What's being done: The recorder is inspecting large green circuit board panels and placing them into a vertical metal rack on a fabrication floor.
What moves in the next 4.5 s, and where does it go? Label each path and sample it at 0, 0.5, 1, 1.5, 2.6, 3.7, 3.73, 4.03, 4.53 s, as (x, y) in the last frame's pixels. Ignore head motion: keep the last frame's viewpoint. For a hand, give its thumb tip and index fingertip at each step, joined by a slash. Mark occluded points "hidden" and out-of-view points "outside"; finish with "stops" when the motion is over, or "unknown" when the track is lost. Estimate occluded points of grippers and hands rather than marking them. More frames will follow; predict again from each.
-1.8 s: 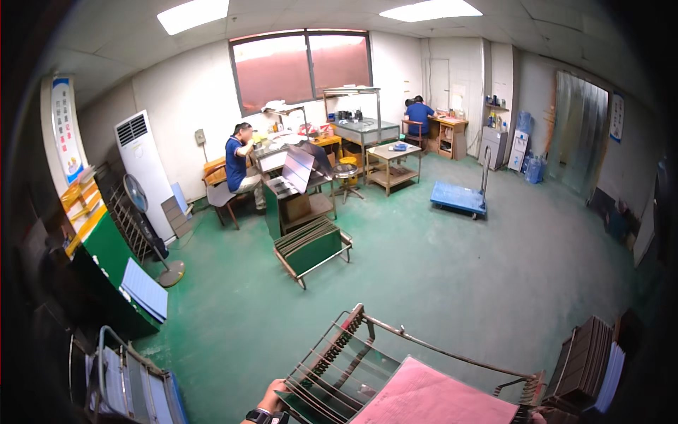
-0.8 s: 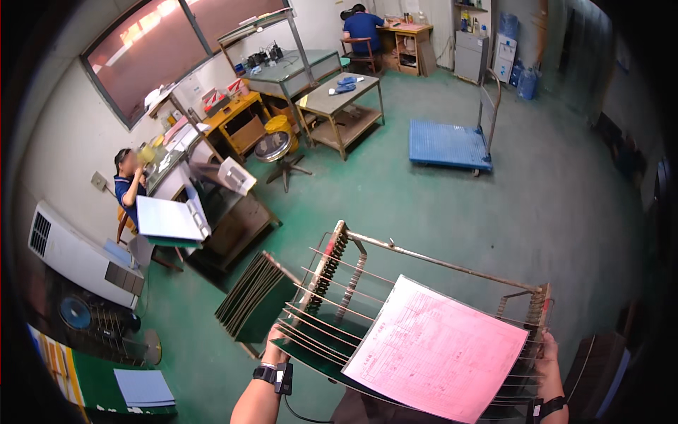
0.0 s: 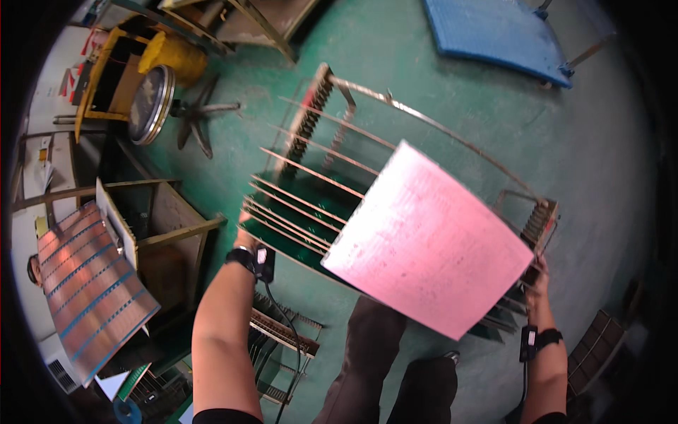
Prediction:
metal rack with boards: (392, 207) (387, 187) (381, 78) stops
pink paper sheet: (427, 238) (427, 205) (403, 200) (422, 180) outside outside stops
left hand: (247, 199)/(262, 199) (260, 183)/(263, 181) (358, 371)/(361, 367) (368, 401)/(366, 388) (253, 366)/(269, 359) (339, 393)/(338, 380) (342, 396)/(341, 384) (391, 387)/(393, 374) outside/(318, 415)
right hand: (543, 256)/(535, 250) (530, 232)/(527, 230) (462, 245)/(471, 241) (458, 243)/(464, 233) outside (220, 337)/(227, 328) (215, 355)/(222, 346) (189, 388)/(192, 382) (164, 347)/(163, 334)

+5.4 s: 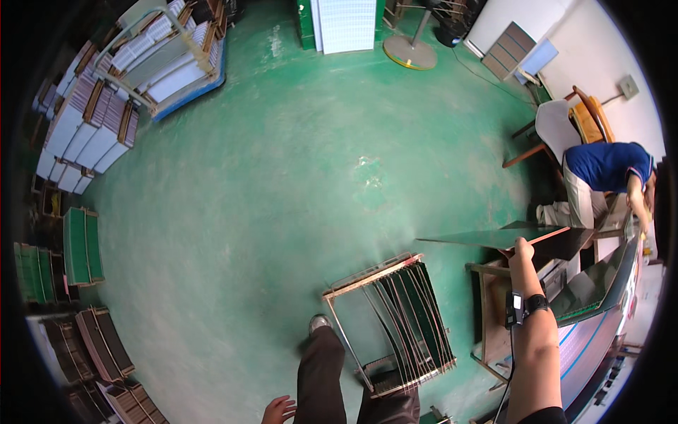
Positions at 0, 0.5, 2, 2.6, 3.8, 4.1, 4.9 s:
stack of green circuit panels: (493, 238) (431, 212) (474, 407) outside outside outside outside
left hand: (285, 400)/(288, 396) (290, 390)/(295, 386) (247, 388)/(257, 373) outside unknown
right hand: (515, 237)/(512, 238) (458, 218)/(458, 220) unknown

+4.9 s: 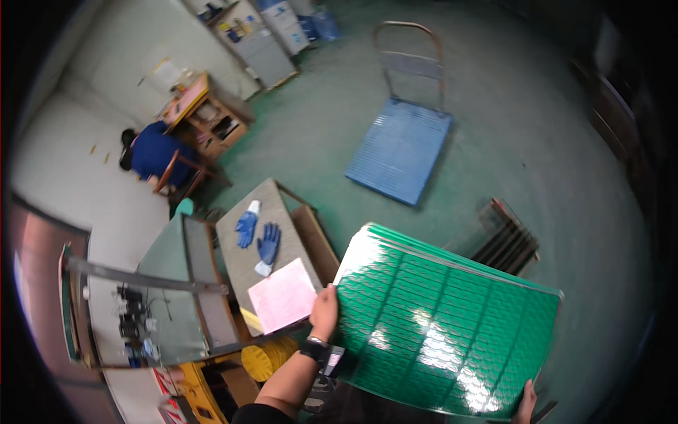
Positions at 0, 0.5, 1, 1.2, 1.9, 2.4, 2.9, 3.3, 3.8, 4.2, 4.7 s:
stack of green circuit panels: (443, 326) (370, 329) (364, 327) (360, 326) (349, 337) (352, 336) (349, 336) (347, 332) (335, 379) stops
green circuit panel: hidden hidden hidden hidden hidden hidden hidden (327, 344) (322, 343) (325, 356) (331, 364)
left hand: (332, 285)/(335, 292) (284, 275)/(293, 281) (281, 288)/(288, 287) (275, 290)/(284, 293) (270, 293)/(273, 301) (275, 291)/(275, 292) (267, 306)/(266, 301) (260, 305)/(264, 302) (241, 308)/(255, 307) (246, 305)/(258, 303) (253, 307)/(258, 306)
right hand: (532, 378)/(523, 376) (445, 391)/(438, 391) (433, 389)/(425, 391) (428, 390)/(421, 389) (395, 409)/(393, 403) (400, 407)/(397, 401) (401, 402)/(414, 400) (401, 400)/(414, 398) (417, 410)/(420, 400) outside/(424, 415) outside

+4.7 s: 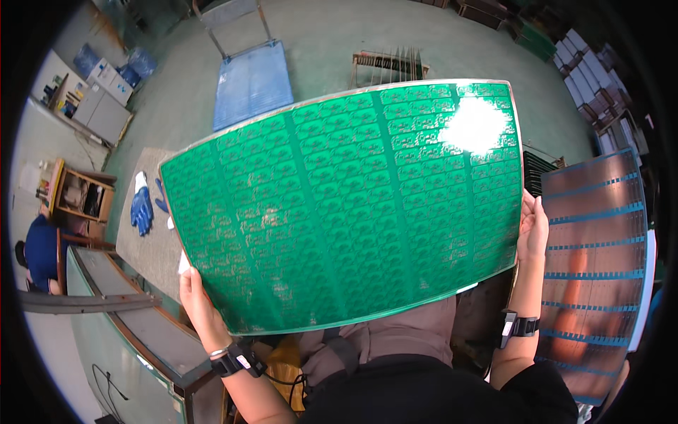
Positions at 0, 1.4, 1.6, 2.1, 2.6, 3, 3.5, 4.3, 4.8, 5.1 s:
green circuit panel: (355, 207) (364, 198) (359, 193) (358, 190) (362, 186) (371, 189) (375, 187) (396, 197) (406, 182) (382, 167)
left hand: (193, 269)/(199, 266) (178, 272)/(184, 273) (175, 257)/(178, 250) (174, 254)/(180, 246) (195, 262)/(207, 243) (200, 261)/(221, 240) (206, 257)/(226, 236) (217, 242)/(206, 214) (257, 246)/(248, 213) (250, 247)/(234, 210)
right hand: (540, 196)/(520, 187) (537, 202)/(516, 189) (527, 167)/(504, 161) (525, 144)/(502, 143) (537, 138)/(522, 138) (543, 153)/(531, 151) (545, 161)/(532, 158) (552, 131)/(543, 119) (545, 169)/(535, 155) (543, 204)/(535, 188)

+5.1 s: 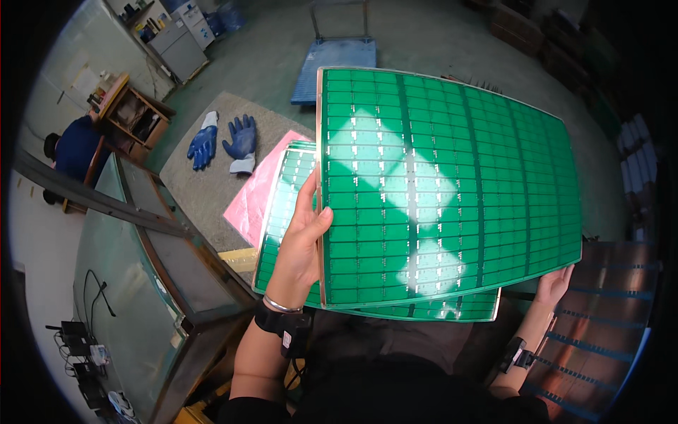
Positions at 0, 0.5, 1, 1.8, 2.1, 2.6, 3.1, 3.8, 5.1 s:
green circuit panel: (450, 185) (470, 181) (559, 95) (464, 109) (464, 116) (448, 122) (450, 128) (450, 128) hidden
green circuit panel: hidden hidden (378, 238) (378, 238) (378, 238) (378, 238) (379, 241) (379, 235) (457, 228)
left hand: (333, 209)/(321, 172) (342, 209)/(332, 181) (390, 206)/(399, 198) (288, 190)/(293, 185) (286, 192)/(289, 189) (286, 189)/(287, 184) (252, 221)/(252, 217) (247, 210)/(254, 209) (325, 183)/(339, 168)
right hand: (572, 267)/(569, 250) (561, 258)/(555, 236) (574, 150)/(575, 139) (469, 121)/(474, 110) (475, 116)/(481, 102) (450, 124)/(457, 115) (520, 211)/(521, 203) (502, 260)/(504, 251) (582, 215)/(576, 206)

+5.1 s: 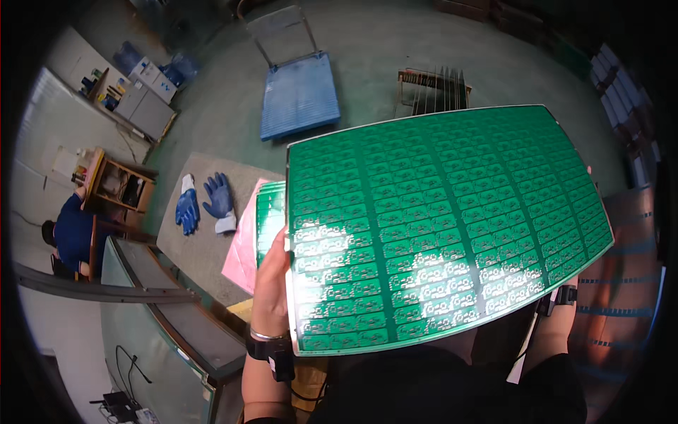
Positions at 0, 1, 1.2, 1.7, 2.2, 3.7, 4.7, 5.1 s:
green circuit panel: (445, 228) (418, 197) (417, 187) (412, 189) (399, 199) (396, 139) (421, 195) (415, 183)
left hand: (290, 241)/(303, 218) (292, 258)/(283, 227) (287, 267)/(277, 236) (271, 262)/(269, 243) (244, 265)/(246, 250) (198, 254)/(194, 239) (283, 239)/(284, 214) (288, 260)/(283, 233)
right hand: (570, 183)/(562, 174) (554, 221)/(548, 209) (552, 225)/(547, 211) (548, 227)/(543, 212) (581, 219)/(567, 204) (566, 168)/(563, 162) (575, 207)/(563, 189) (562, 214)/(554, 200)

